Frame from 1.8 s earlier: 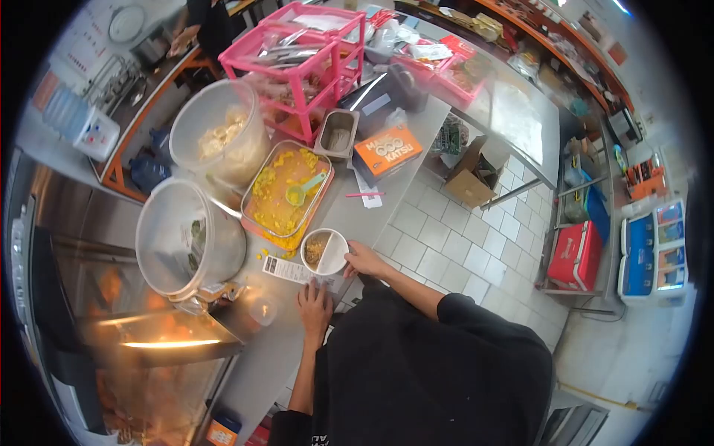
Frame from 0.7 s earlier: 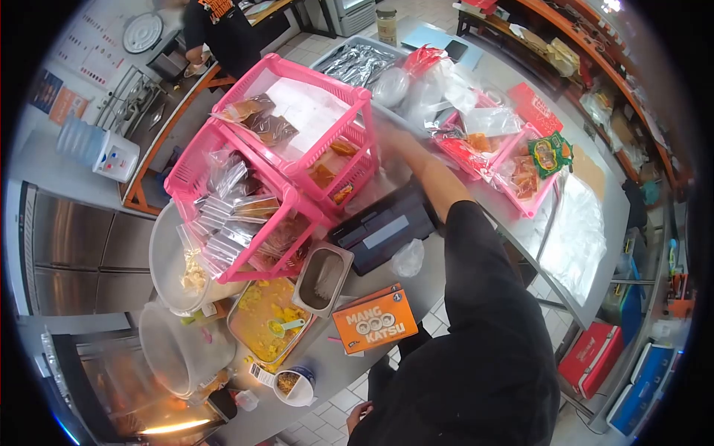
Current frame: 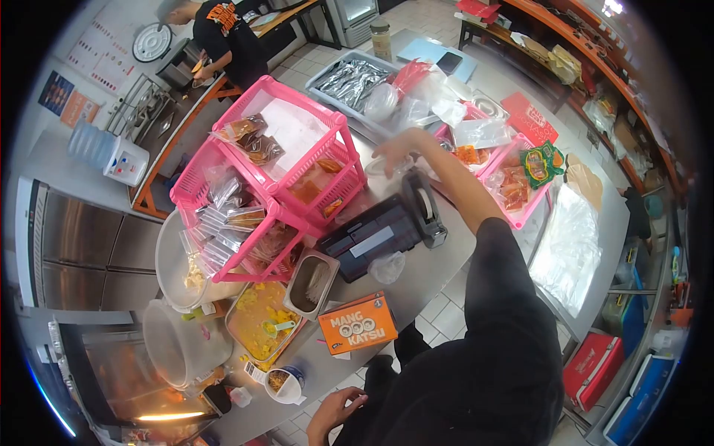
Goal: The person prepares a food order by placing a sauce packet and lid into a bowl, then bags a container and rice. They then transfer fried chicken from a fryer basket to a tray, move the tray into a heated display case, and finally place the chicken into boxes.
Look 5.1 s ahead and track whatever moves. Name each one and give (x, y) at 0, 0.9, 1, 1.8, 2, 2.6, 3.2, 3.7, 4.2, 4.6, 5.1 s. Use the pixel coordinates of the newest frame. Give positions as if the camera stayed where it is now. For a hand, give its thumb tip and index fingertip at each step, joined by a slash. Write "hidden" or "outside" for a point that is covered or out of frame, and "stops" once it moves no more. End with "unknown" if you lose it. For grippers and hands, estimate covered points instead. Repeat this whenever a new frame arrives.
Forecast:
clear round plastic lid: (385, 176) (417, 290) (417, 294) (401, 311) (413, 309) (402, 304) (466, 234) (357, 387) (279, 418) outside outside
left hand: (366, 398)/(361, 392) (421, 331)/(418, 316) (423, 336)/(422, 325) (414, 309)/(412, 307) (416, 307)/(413, 305) (388, 325)/(383, 335) (385, 187)/(379, 185) (331, 395)/(366, 362) (300, 428)/(264, 405) outside/(290, 430) outside/(278, 430)
right hand: (392, 179)/(381, 156) (432, 337)/(411, 258) (431, 339)/(411, 262) (423, 330)/(420, 305) (430, 323)/(430, 313) (436, 272)/(435, 274) (479, 241)/(478, 242) (359, 352)/(364, 349) (294, 390)/(295, 386) (304, 402)/(305, 397) (214, 364)/(216, 359)

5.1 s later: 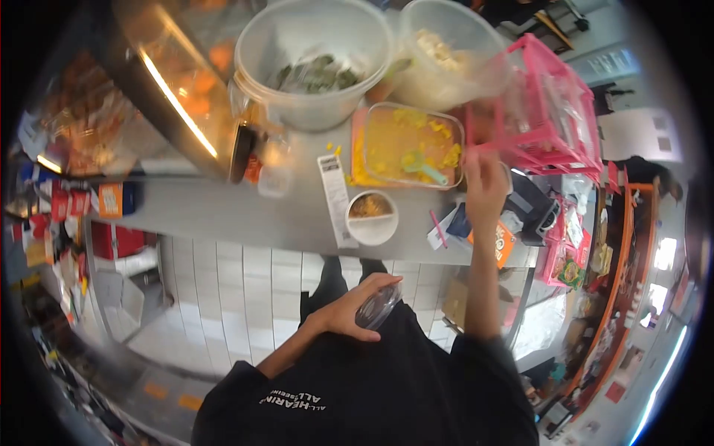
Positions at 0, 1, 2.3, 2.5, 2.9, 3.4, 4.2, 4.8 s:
clear round plastic lid: (378, 306) (355, 280) (333, 261) (343, 260) (350, 242) (352, 206) (244, 294) (339, 233)
small green sauce packet: hidden (319, 74) (364, 229) (368, 229) stops
dark red sauce pouch: hidden hidden hidden hidden (430, 238) (413, 222) (314, 237) (230, 214)
left hand: (379, 344)/(401, 281) (361, 318)/(359, 249) (344, 290)/(340, 231) (357, 287)/(352, 232) (367, 270)/(358, 217) (375, 221)/(355, 174) (276, 313)/(229, 255) (359, 256)/(332, 206)
right hand: (469, 158)/(467, 155) (317, 79)/(314, 71) (371, 226)/(375, 223) (361, 245)/(367, 241) (372, 247)/(379, 243) (423, 218)/(436, 210) (318, 231)/(320, 226) (360, 247)/(355, 247)

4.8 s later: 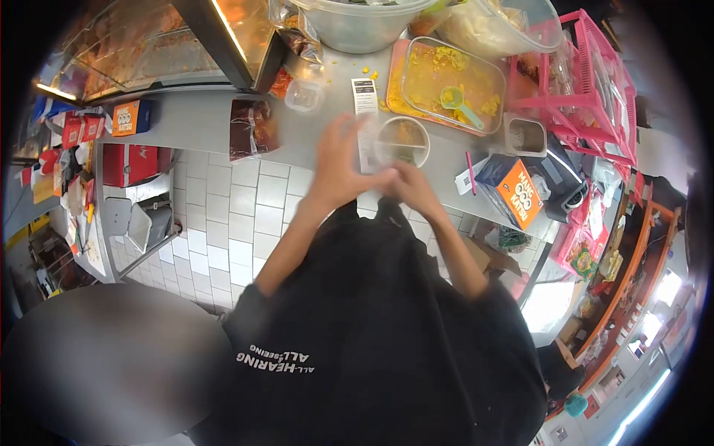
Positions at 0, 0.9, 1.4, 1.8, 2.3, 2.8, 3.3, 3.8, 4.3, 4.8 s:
white divided paper bowl: (402, 144) (410, 145) (410, 146) (411, 148) (417, 146) (401, 150) (404, 148) (441, 155) (440, 164) (454, 159)
clear round plastic lid: (370, 146) (412, 146) (411, 146) (411, 147) (414, 144) (400, 148) (403, 146) (440, 153) (440, 162) (457, 159)
long paper receipt: (366, 117) (366, 117) (366, 117) (366, 117) (366, 117) (367, 125) (367, 124) (417, 149) stops
left hand: (388, 175)/(367, 117) (421, 168)/(425, 128) (426, 163)/(425, 121) (426, 164)/(425, 122) (426, 160)/(423, 119) (374, 163)/(371, 126) (377, 167)/(371, 124) (423, 187)/(415, 152) (298, 158)/(294, 145) (109, 142)/(108, 140)
right hand: (388, 173)/(382, 173) (435, 143)/(430, 138) (428, 144)/(429, 138) (427, 139)/(424, 128) (426, 139)/(434, 121) (380, 171)/(395, 126) (372, 156)/(377, 125) (428, 173)/(447, 128) (414, 166)/(432, 133) (154, 155)/(146, 150)

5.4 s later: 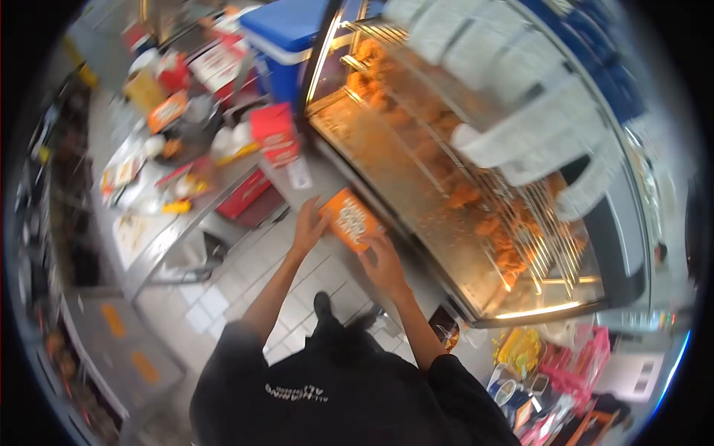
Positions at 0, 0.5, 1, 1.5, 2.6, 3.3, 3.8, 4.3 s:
stack of red takeaway boxes: (274, 134) (274, 134) (280, 133) (296, 161) (442, 355) (501, 378) stops
white paper order receipt: (299, 173) (299, 173) (303, 178) (292, 136) (485, 366) (506, 353) (506, 353) hidden
left hand: (330, 216)/(319, 199) (249, 141)/(246, 144) (292, 159)/(259, 125) (289, 173)/(272, 154) (428, 375)/(438, 356) (493, 383)/(503, 362) (458, 386)/(460, 378) (308, 327)/(305, 324)
right hand: (361, 252)/(364, 242) (308, 168)/(312, 162) (297, 167)/(309, 159) (296, 172)/(300, 163) (480, 378)/(481, 372) (467, 386)/(467, 383) (421, 386)/(417, 387) (335, 247)/(337, 247)

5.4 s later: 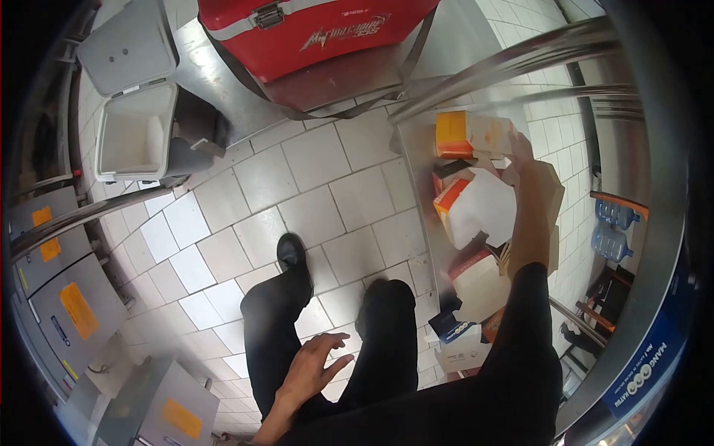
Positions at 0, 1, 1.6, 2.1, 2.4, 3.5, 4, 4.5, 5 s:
white carton with orange and green print: (538, 190) outside hidden hidden hidden hidden hidden hidden hidden
left hand: (352, 358)/(346, 339) outside unknown
right hand: (507, 127)/(504, 127) outside outside unknown

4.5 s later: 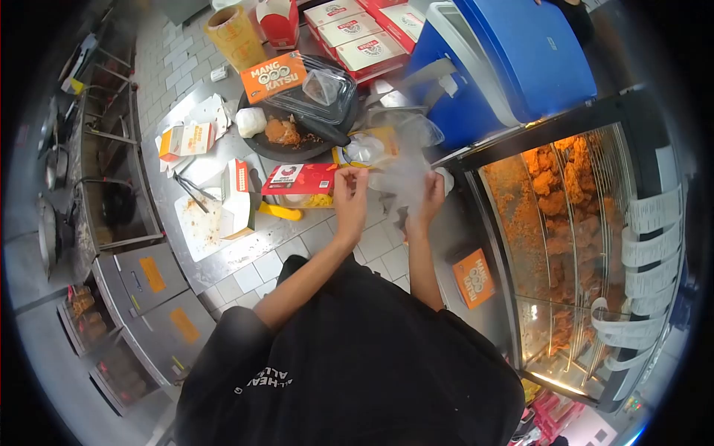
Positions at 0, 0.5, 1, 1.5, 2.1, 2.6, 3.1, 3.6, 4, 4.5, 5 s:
white carton with orange and green print: (236, 198) (236, 198) (236, 198) (236, 198) (237, 196) (238, 194) (152, 280) (112, 287) (128, 265) (125, 192) (165, 65)
clear disposable plastic glove: (402, 178) (384, 171) (378, 202) (333, 143) (194, 198) (173, 337) (162, 298) (135, 304) (135, 295) (118, 213) (110, 129)
left hand: (363, 173)/(362, 167) (375, 192)/(370, 201) (359, 207)/(349, 203) (336, 140)/(342, 124) (164, 183)/(183, 144) (156, 324)/(163, 317) (146, 282)/(159, 271) (127, 291)/(130, 285) (131, 278)/(131, 276) (122, 203)/(124, 196) (117, 118)/(120, 119)
right hand: (429, 173)/(422, 174) (420, 187)/(425, 187) (405, 199)/(404, 197) (350, 184)/(352, 179) (213, 242)/(214, 237) (253, 225)/(251, 218) (164, 313)/(162, 310) (94, 295)/(94, 291) (85, 305)/(87, 302) (123, 205)/(134, 198) (158, 85)/(167, 79)

